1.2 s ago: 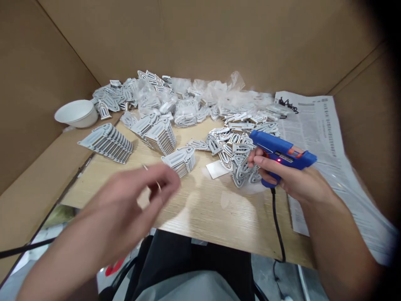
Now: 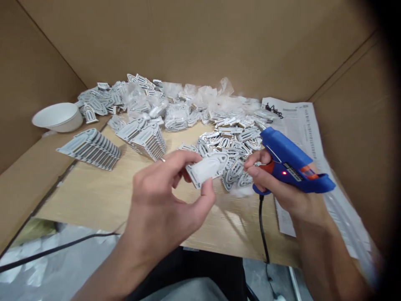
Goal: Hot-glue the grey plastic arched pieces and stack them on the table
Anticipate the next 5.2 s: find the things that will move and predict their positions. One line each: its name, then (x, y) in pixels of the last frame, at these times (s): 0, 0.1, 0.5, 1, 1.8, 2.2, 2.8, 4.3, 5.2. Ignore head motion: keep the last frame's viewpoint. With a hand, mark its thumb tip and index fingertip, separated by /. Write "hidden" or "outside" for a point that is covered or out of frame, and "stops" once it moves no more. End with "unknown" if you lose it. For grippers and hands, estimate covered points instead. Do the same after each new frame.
blue hot glue gun: (292, 165) (300, 167) (280, 173) (281, 170) (295, 156) (300, 148) (289, 156) (290, 153) (288, 153)
grey plastic arched piece: (207, 169) (217, 172) (234, 172) (237, 175) (232, 173) (220, 172) hidden (165, 165) (167, 164)
left hand: (201, 178)/(200, 162) (216, 180)/(217, 165) (233, 178)/(237, 163) (234, 178)/(244, 165) (229, 180)/(234, 162) (220, 180)/(223, 162) unknown
right hand: (245, 167)/(260, 164) (248, 168)/(266, 167) (237, 174)/(254, 169) (241, 173)/(254, 170) (258, 156)/(265, 152) (275, 141)/(273, 159) (258, 152)/(256, 168) (261, 149)/(261, 161) (260, 151)/(260, 160)

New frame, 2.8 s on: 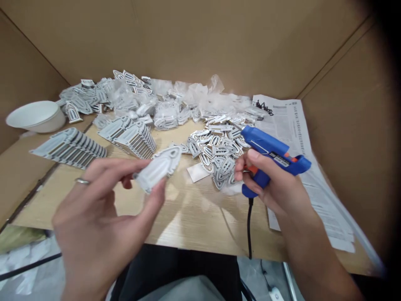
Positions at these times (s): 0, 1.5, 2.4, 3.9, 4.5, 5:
right hand: (243, 150)/(242, 166) (247, 146)/(248, 158) (246, 148)/(247, 157) (242, 150)/(247, 158) (240, 153)/(244, 158) (239, 153)/(243, 161)

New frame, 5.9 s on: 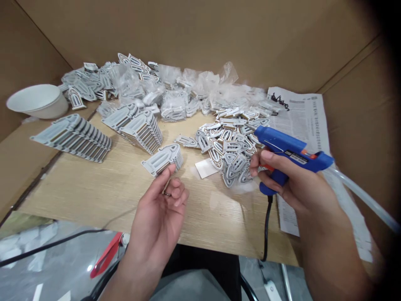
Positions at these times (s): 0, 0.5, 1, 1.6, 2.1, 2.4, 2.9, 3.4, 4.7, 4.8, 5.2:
blue hot glue gun: (289, 152) (288, 153) (333, 180) (368, 300) (346, 281) (339, 275) (334, 268) (327, 269) (331, 263) (327, 261) (345, 270)
folded newspaper: (308, 130) (308, 130) (308, 130) (308, 130) (308, 130) (308, 130) (308, 130) (372, 171) (369, 168) (366, 167) (369, 168)
left hand: (170, 173)/(173, 166) (187, 188)/(188, 193) (240, 228)/(243, 236) (290, 224)/(291, 219) (291, 220)/(289, 213) (313, 222)/(287, 202) (325, 212)/(318, 219) (310, 210)/(316, 218) (306, 207)/(321, 215) (305, 209)/(319, 213) (315, 211)/(328, 217)
right hand: (256, 152)/(258, 158) (255, 153)/(256, 157) (309, 183)/(294, 194) (329, 274)/(333, 285) (322, 266)/(338, 289) (314, 260)/(340, 290) (314, 259)/(336, 283) (349, 281)/(327, 266) (358, 272)/(344, 266) (362, 270)/(344, 266) outside/(368, 278)

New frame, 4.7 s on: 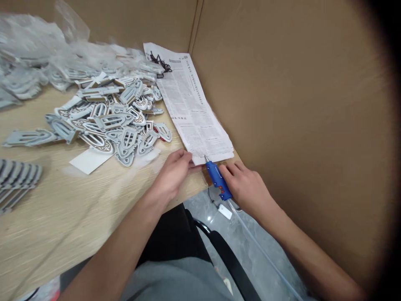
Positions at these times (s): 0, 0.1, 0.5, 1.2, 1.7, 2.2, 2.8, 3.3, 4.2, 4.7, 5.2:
blue hot glue gun: (218, 180) (216, 180) (221, 179) (245, 176) (245, 174) (234, 176) (226, 180) (262, 180) (263, 160) (142, 99) (159, 141)
folded newspaper: (190, 107) (190, 108) (189, 107) (189, 107) (189, 107) (190, 107) (189, 107) (190, 107) (150, 64) stops
left hand: (194, 153)/(201, 154) (195, 155)/(200, 154) (198, 153)/(203, 153) (196, 155)/(203, 150) (197, 156)/(206, 151) (197, 155)/(204, 151) (196, 156)/(202, 150) (199, 158)/(203, 165) (137, 171)/(130, 207) (107, 176)/(119, 176) (127, 148)/(126, 152)
right hand: (228, 175)/(222, 177) (228, 173)/(222, 177) (238, 171)/(229, 175) (228, 184)/(236, 187) (236, 174)/(228, 188) (217, 175)/(215, 185) (224, 180)/(225, 187) (238, 180)/(239, 189) (273, 172)/(258, 206) (112, 123)/(144, 127) (150, 157)/(159, 155)

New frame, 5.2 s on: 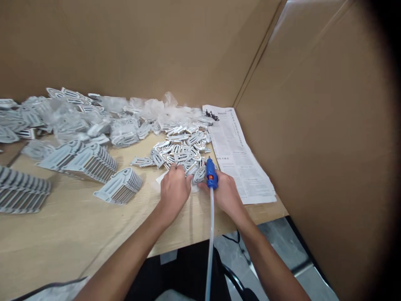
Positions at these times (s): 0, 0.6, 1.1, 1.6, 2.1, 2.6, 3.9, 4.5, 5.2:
blue hot glue gun: (211, 173) (220, 141) (222, 144) (217, 147) (218, 145) (214, 147) (211, 163) (214, 160) (215, 160)
grey plastic arched piece: hidden (194, 159) (191, 159) (188, 163) (191, 157) (188, 158) (182, 155) stops
left hand: (188, 175)/(187, 177) (196, 159)/(196, 158) (195, 161)/(193, 154) (195, 162)/(193, 166) (196, 161)/(195, 152) (198, 161)/(189, 154) (192, 162)/(190, 152) stops
right hand: (202, 185)/(210, 184) (202, 155)/(216, 155) (202, 157)/(217, 156) (196, 156)/(212, 156) (194, 155)/(212, 155) (192, 158)/(202, 152) (196, 173)/(196, 171) (195, 174)/(202, 172) (194, 173)/(205, 173)

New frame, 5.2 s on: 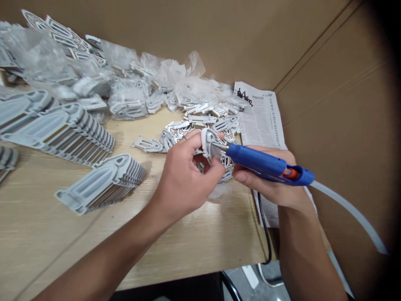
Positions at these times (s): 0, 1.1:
right hand: (227, 179)/(242, 180) (226, 174)/(233, 172)

